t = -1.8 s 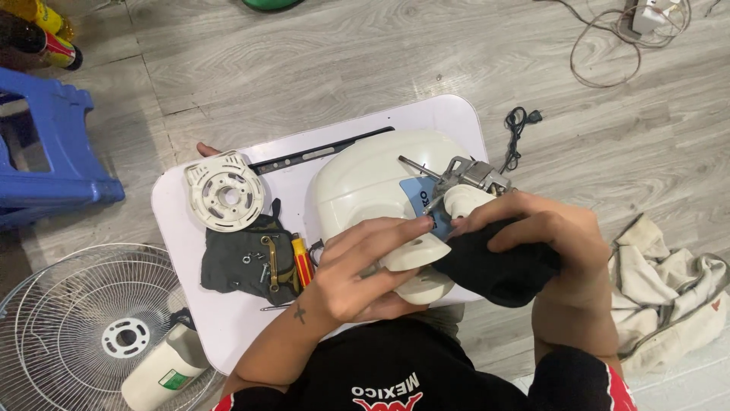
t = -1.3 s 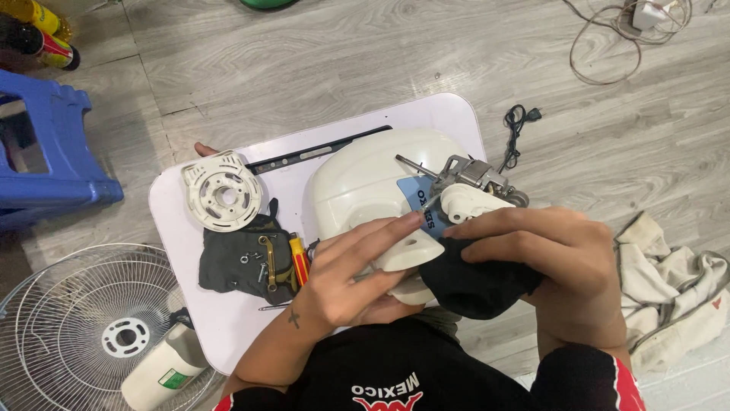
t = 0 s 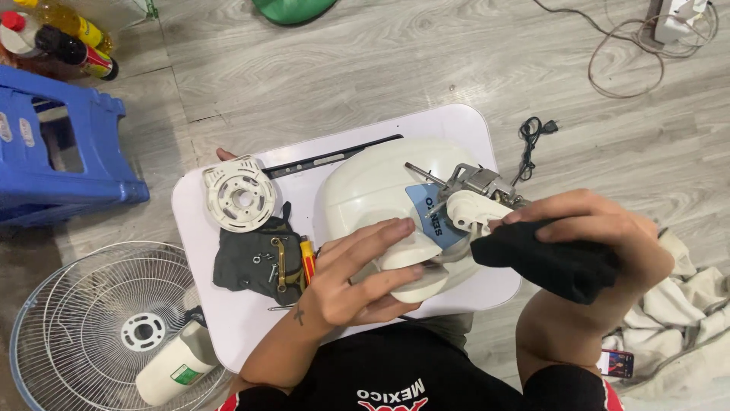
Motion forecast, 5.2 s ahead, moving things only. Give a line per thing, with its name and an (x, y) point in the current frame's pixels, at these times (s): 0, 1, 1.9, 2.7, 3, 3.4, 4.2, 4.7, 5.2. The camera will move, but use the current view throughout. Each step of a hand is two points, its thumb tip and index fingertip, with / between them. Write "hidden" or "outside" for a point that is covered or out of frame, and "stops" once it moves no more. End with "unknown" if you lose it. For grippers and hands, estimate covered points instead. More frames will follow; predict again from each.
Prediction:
black cloth: (547, 260) (489, 219) (575, 232) (550, 237) (543, 248) (502, 242) (494, 258) (456, 226) (451, 228)
fan motor with white bracket: (477, 194) (477, 194) (495, 148) (553, 163) (718, 242) outside (145, 151) (232, 171) (280, 185)
white Senko fan base with column: (394, 205) (367, 176) (437, 191) (442, 231) (436, 237) (419, 221) (429, 260) (412, 242) (414, 225)
left hand: (427, 293)/(420, 268) (400, 275)/(385, 266) (537, 223)/(554, 191) (558, 173)/(565, 178) outside outside (135, 331)/(142, 179) (227, 251)/(255, 187) (268, 244)/(304, 201)
right hand: (524, 245)/(546, 240) (471, 233)/(475, 209) (545, 225)/(554, 230) (536, 237)/(538, 228) (523, 254)/(519, 252) (487, 258)/(487, 249) (460, 299)/(457, 223) (410, 249)/(422, 227) (405, 248)/(443, 202)

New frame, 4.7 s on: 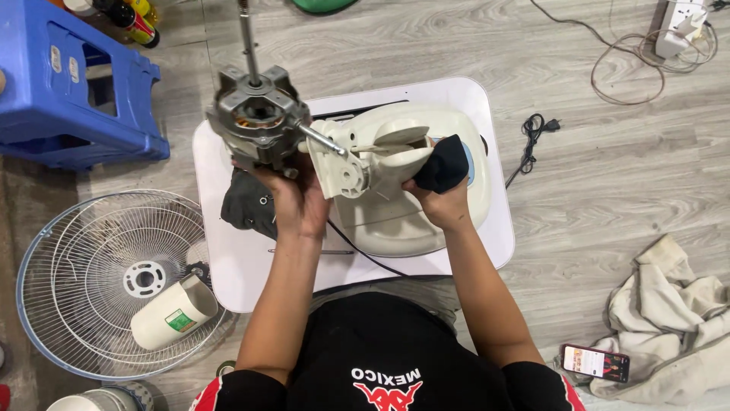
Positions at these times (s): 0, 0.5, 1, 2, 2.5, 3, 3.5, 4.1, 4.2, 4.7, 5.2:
black cloth: (443, 164) (442, 179) (444, 190) (489, 145) (457, 155) (453, 153) (460, 158) (460, 157) (462, 163) (468, 164) (470, 157)
fan motor with white bracket: (260, 116) (297, 135) (323, 141) (336, 146) (334, 164) stops
white Senko fan base with column: (405, 185) (410, 180) (413, 176) (420, 109) stops
left hand: (246, 166)/(276, 124) (281, 171)/(316, 146) (309, 175)/(343, 162) (304, 184)/(349, 176) (300, 204)/(354, 221) (442, 166)/(419, 80) (430, 148)/(426, 91) (428, 148)/(424, 88) (427, 148)/(424, 89) (428, 152)/(425, 91) (429, 156)/(429, 95)
right hand: (402, 184)/(413, 166) (401, 200)/(435, 154) (395, 191)/(408, 186) (450, 143)/(470, 125) (428, 147)/(432, 141) (432, 145)/(426, 138) (436, 147)/(433, 141) (440, 146)/(433, 137) (441, 155)/(435, 148) (442, 168)/(434, 146) (449, 172)/(439, 148)

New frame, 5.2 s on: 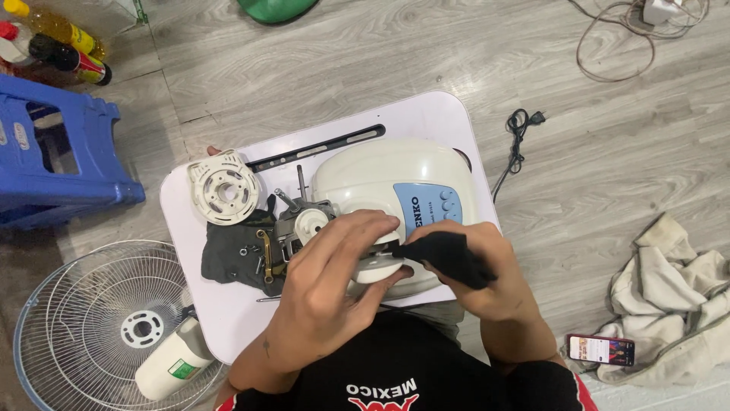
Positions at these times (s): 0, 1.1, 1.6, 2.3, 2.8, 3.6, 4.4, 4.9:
black cloth: (449, 257) (438, 275) (438, 275) (475, 251) (457, 255) (452, 289) (446, 325) (344, 391)
white Senko fan base with column: (390, 205) (390, 236) (378, 244) (384, 199) (400, 194) (411, 208) (384, 257) (384, 257)
left hand: (404, 279)/(395, 221) (407, 298)/(398, 236) (400, 302)/(389, 242) (398, 272)/(393, 220) (402, 270)/(403, 228) (417, 286)/(417, 242) (379, 357)/(360, 362) (323, 407)/(325, 396)
right hand: (428, 271)/(414, 250) (406, 267)/(419, 254) (416, 276)/(415, 251) (444, 246)/(453, 227) (419, 246)/(422, 232) (415, 281)/(432, 258) (423, 317)/(429, 303) (356, 397)/(338, 376)

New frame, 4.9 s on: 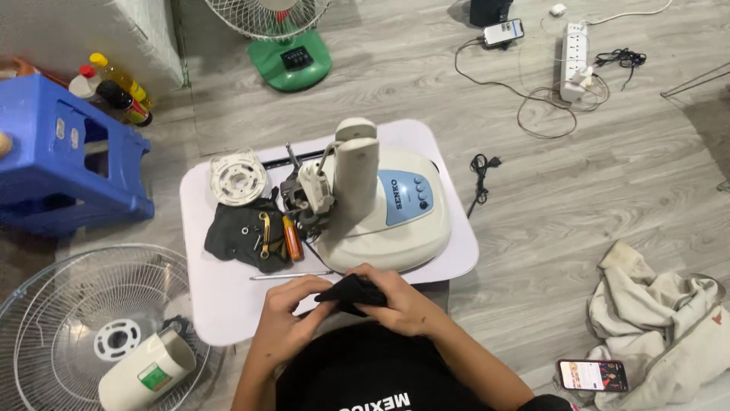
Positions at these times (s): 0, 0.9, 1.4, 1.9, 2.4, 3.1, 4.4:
black cloth: (351, 293) (235, 316) (241, 302) (281, 293) (291, 291) (302, 278) (329, 310)
thin metal screwdriver shaft: (290, 275) (290, 276) (318, 276) (325, 299) (363, 290) (345, 313) (361, 318)
left hand: (332, 308)/(334, 292) (208, 324)/(211, 313) (231, 313)/(209, 291) (277, 308)/(250, 275) (278, 281)/(271, 277) (287, 278)/(286, 272) (322, 311)/(327, 297)
right hand: (362, 309)/(346, 280) (308, 279)/(295, 269) (313, 288)/(305, 286) (309, 301)/(310, 303) (354, 290)/(341, 291) (366, 327)/(332, 309) (354, 323)/(334, 306)

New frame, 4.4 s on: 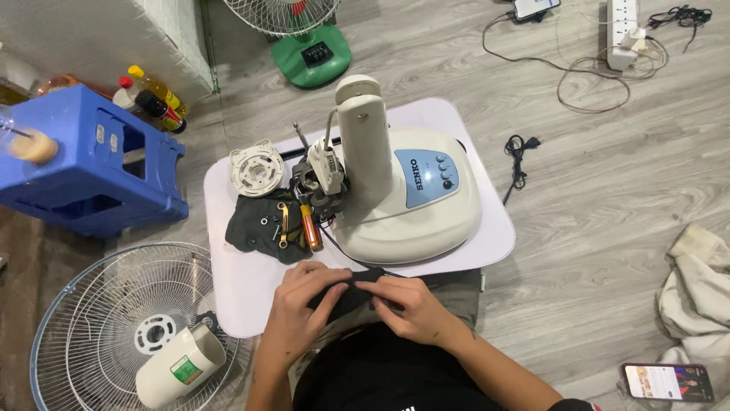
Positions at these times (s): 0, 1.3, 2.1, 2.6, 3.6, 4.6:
black cloth: (351, 291) (339, 271) (349, 289) (347, 293) (329, 268) (292, 263)
left hand: (343, 292)/(348, 277) (336, 278)/(344, 263) (354, 287)/(364, 257) (357, 297)/(362, 268) (316, 275)/(330, 256) (264, 259)/(266, 245)
right hand: (378, 306)/(357, 288) (351, 314)/(342, 281) (353, 302)/(346, 293) (353, 294)/(339, 267) (328, 279)/(337, 241) (332, 276)/(312, 260)

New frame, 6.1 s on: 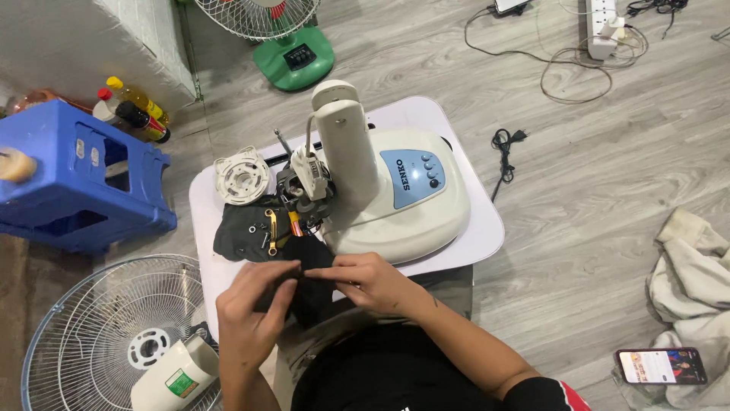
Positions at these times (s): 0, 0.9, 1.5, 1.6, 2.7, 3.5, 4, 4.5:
black cloth: (306, 280) (323, 265) (362, 270) (351, 279) (328, 317) (326, 302) (370, 252) (389, 170)
thin metal screwdriver shaft: hidden hidden hidden hidden (325, 299) (331, 282) (364, 220) (398, 154)
left hand: (294, 286)/(294, 266) (323, 267)/(319, 244) (353, 276)/(365, 243) (351, 275)/(370, 278) (272, 294)/(273, 284) (280, 280)/(298, 286) (362, 250)/(391, 247) (300, 137)/(297, 89)
right hand: (339, 288)/(310, 276) (331, 279)/(336, 275) (364, 277)/(365, 274) (359, 289)/(359, 286) (661, 363)/(695, 358) outside (360, 260)/(364, 223) (403, 163)/(368, 152)

